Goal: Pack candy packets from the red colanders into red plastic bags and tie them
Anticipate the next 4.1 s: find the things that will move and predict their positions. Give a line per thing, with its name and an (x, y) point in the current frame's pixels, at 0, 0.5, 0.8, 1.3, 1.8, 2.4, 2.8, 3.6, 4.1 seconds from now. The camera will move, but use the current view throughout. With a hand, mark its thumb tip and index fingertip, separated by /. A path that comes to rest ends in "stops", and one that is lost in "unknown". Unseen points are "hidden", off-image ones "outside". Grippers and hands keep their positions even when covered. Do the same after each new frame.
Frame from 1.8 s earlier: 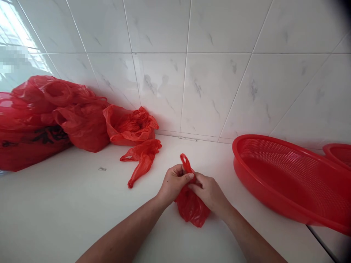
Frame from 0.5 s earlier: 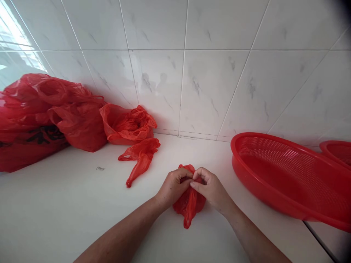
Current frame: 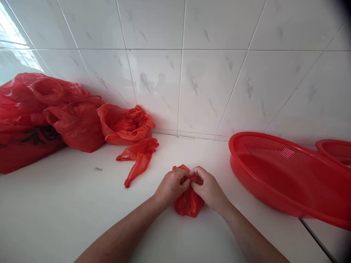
small filled red plastic bag: (189, 197) (192, 198) (192, 196) (190, 186) (192, 181) (192, 180) (191, 181) (187, 180) (181, 174)
left hand: (186, 180)/(188, 184) (189, 183)/(189, 187) (188, 180)/(191, 184) (183, 176)/(188, 175) (178, 178)/(184, 180) (177, 175)/(179, 177) (188, 177)/(182, 162) (183, 176)/(187, 174) (175, 169)/(176, 170)
right hand: (194, 183)/(189, 178) (198, 179)/(195, 179) (197, 178)/(193, 176) (194, 172)/(197, 173) (203, 171)/(204, 169) (205, 170)/(206, 170) (201, 173)/(198, 171) (197, 175)/(193, 175) (201, 171)/(195, 170)

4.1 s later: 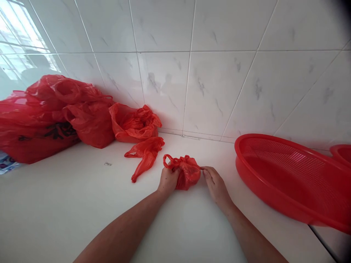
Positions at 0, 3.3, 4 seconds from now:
thin red plastic bag: (146, 153) (172, 158) (182, 165)
left hand: (180, 167)/(182, 168) (172, 166)/(169, 154) (181, 167)/(178, 166)
right hand: (205, 171)/(199, 169) (202, 179)/(197, 173) (231, 169)/(226, 162)

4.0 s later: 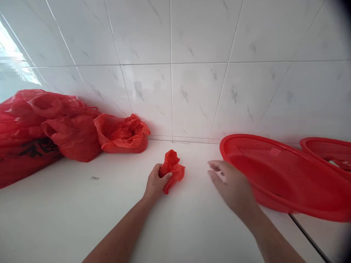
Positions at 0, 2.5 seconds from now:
thin red plastic bag: (172, 170) (180, 184)
right hand: (213, 170)/(209, 164) (200, 176)/(198, 177)

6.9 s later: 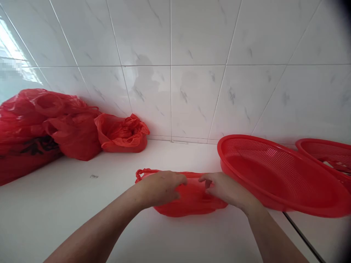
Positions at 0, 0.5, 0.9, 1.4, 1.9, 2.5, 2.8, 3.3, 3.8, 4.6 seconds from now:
thin red plastic bag: (189, 196) (189, 184) (184, 177) (176, 176) (186, 175) (181, 181) stops
large red colander: (282, 175) (282, 175) (282, 175) (282, 175) (272, 172) (302, 186) (311, 190) (303, 186) (304, 187) (293, 185)
bunch of candy packets (polka-dot, yellow, dark): hidden hidden hidden hidden hidden (264, 197) (264, 197) (251, 196) (247, 189) (249, 196)
left hand: (174, 194)/(183, 190) (177, 180)/(185, 171) (197, 214)/(195, 201) (193, 206)/(203, 203) (190, 201)/(199, 201) (203, 208)/(213, 208) (237, 228)/(250, 202) (232, 227)/(248, 210) (235, 232)/(248, 207) (239, 237)/(247, 200)
right hand: (211, 191)/(201, 185) (215, 199)/(210, 202) (205, 180)/(196, 175) (201, 172)/(193, 167) (265, 198)/(264, 185) (270, 222)/(253, 203) (259, 223)/(249, 203) (264, 207)/(257, 200) (255, 199)/(252, 195) (242, 191)/(237, 191)

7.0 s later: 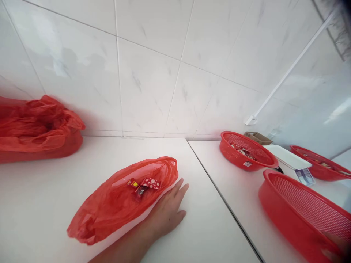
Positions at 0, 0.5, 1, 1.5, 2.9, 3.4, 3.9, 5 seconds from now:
thin red plastic bag: (125, 199) (125, 199) (125, 199) (125, 199) (125, 199) (125, 199) (125, 199) (141, 186)
large red colander: hidden hidden hidden (302, 190) hidden (257, 155) stops
red colander with white sticker: (247, 152) (247, 152) (247, 152) (250, 152) (221, 167) (221, 167) (224, 167) (224, 167)
left hand: (181, 213)/(187, 187) (181, 213)/(188, 192) (181, 212)/(188, 193) (182, 213)/(189, 193) (185, 216)/(191, 198) (181, 225)/(179, 229) (105, 184)/(104, 160) (140, 185)/(144, 172)

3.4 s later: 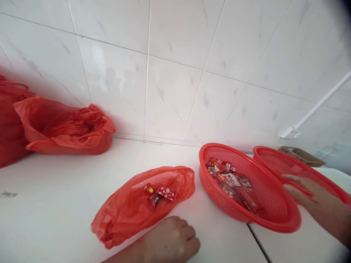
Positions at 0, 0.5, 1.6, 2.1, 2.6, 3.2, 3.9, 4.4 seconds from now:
thin red plastic bag: (143, 203) (143, 203) (156, 196) (155, 191) (156, 191) (154, 194) (151, 193) (153, 191)
red and yellow candy packet: hidden hidden hidden hidden (218, 169) (189, 179) (143, 196) hidden
left hand: (196, 250)/(193, 254) (125, 186)/(127, 163) (155, 192)/(160, 179) (158, 219)/(167, 217) (161, 224)/(162, 228) (159, 227)/(160, 231) (156, 220)/(161, 218) (150, 207)/(154, 191)

